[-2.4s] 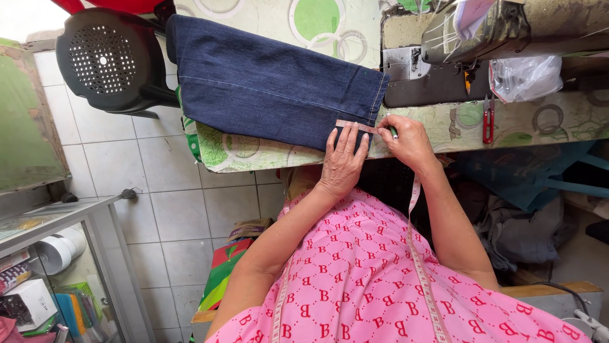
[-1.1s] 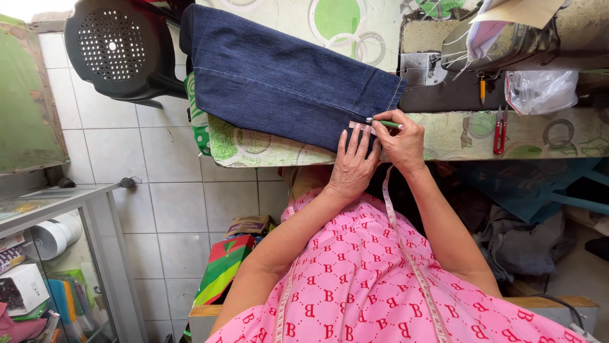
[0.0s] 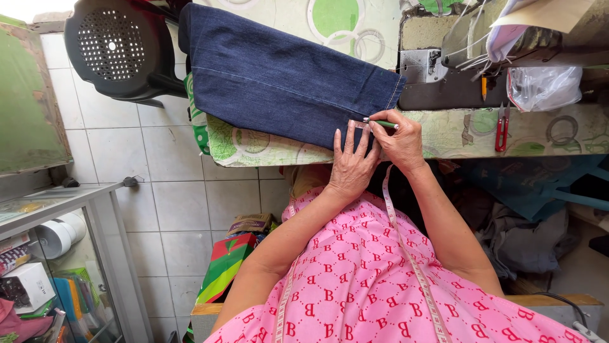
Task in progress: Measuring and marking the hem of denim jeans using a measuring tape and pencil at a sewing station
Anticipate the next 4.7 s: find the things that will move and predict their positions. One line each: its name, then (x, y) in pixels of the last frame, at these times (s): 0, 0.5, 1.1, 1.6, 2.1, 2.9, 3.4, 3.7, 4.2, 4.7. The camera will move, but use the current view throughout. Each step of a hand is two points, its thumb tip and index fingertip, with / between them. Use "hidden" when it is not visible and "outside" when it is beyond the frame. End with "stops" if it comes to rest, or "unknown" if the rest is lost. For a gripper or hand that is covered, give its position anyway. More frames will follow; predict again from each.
pink measuring tape: (388, 202) (388, 202) (390, 203) (392, 205) (390, 205) (390, 205) (391, 207) (400, 208) (409, 212) (408, 216)
green pencil: (383, 123) (385, 125) (387, 128) (404, 134) (386, 125) (379, 125) (412, 134) (408, 138) (409, 143) (403, 150)
left hand: (382, 158)/(381, 139) (381, 159)/(381, 139) (382, 159)/(380, 140) (383, 159)/(381, 139) (383, 160)/(381, 139) (383, 160)/(382, 140) (382, 160)/(382, 139) (381, 159)/(382, 139) (377, 160)/(378, 155) (373, 166)/(377, 161)
right hand: (372, 122)/(370, 117) (374, 123)/(373, 118) (377, 124)/(375, 120) (392, 133)/(394, 125) (378, 123)/(377, 116) (368, 121)/(374, 122) (395, 134)/(397, 125) (389, 142)/(391, 135) (392, 147)/(391, 142) (388, 156)/(387, 151)

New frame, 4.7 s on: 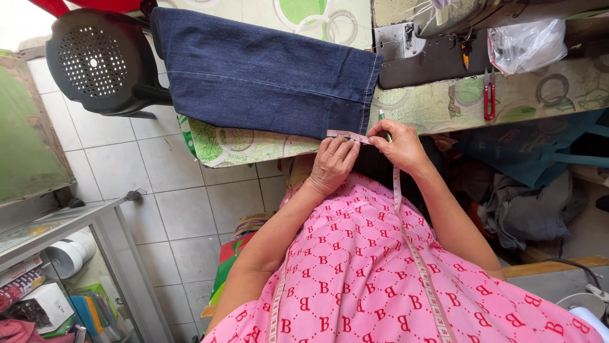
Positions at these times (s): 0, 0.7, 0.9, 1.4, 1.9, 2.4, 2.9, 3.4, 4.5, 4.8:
pink measuring tape: (397, 196) (395, 198) (394, 197) (393, 196) (383, 196) (381, 198) (381, 199) (381, 198) (273, 217) (273, 217)
green pencil: (386, 131) (384, 126) (383, 126) (383, 128) (393, 125) (367, 129) (356, 133) (357, 118) (433, 78) (454, 67)
left hand: (356, 150)/(359, 145) (351, 155)/(359, 146) (351, 157)/(359, 146) (351, 157)/(358, 146) (350, 158)/(358, 145) (350, 159)/(358, 145) (350, 160)/(358, 146) (350, 159)/(357, 146) (351, 162)/(360, 148) (348, 165)/(357, 148)
right hand: (372, 139)/(370, 133) (369, 140)/(368, 133) (369, 141)/(367, 134) (369, 141)/(368, 132) (377, 117)/(372, 106) (353, 128)/(349, 121) (346, 133)/(344, 130) (349, 117)/(354, 117) (430, 140)/(433, 123) (431, 93)/(441, 67)

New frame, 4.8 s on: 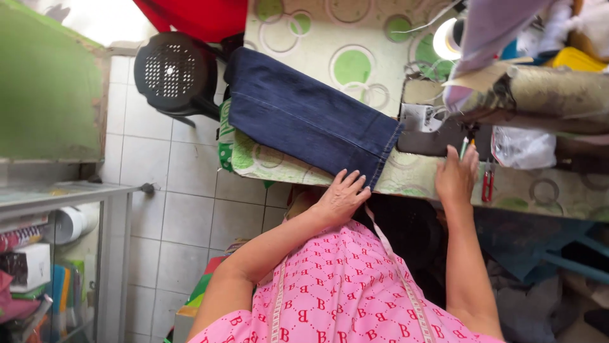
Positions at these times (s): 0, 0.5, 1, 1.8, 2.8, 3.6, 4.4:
dark blue denim jeans: (306, 120) (306, 120) (306, 120) (282, 103) (291, 75) (294, 71) (294, 71)
left hand: (358, 202)/(370, 189) (346, 206)/(353, 189) (226, 101)/(245, 118) (211, 56)/(214, 62) (321, 70)/(320, 55) (354, 121)/(365, 102) (384, 136)/(399, 118)
right hand: (440, 163)/(452, 144) (338, 144)/(348, 122) (326, 145)/(340, 121) (327, 137)/(341, 115) (333, 138)/(350, 117) (335, 137)/(351, 118) (332, 140)/(349, 125)

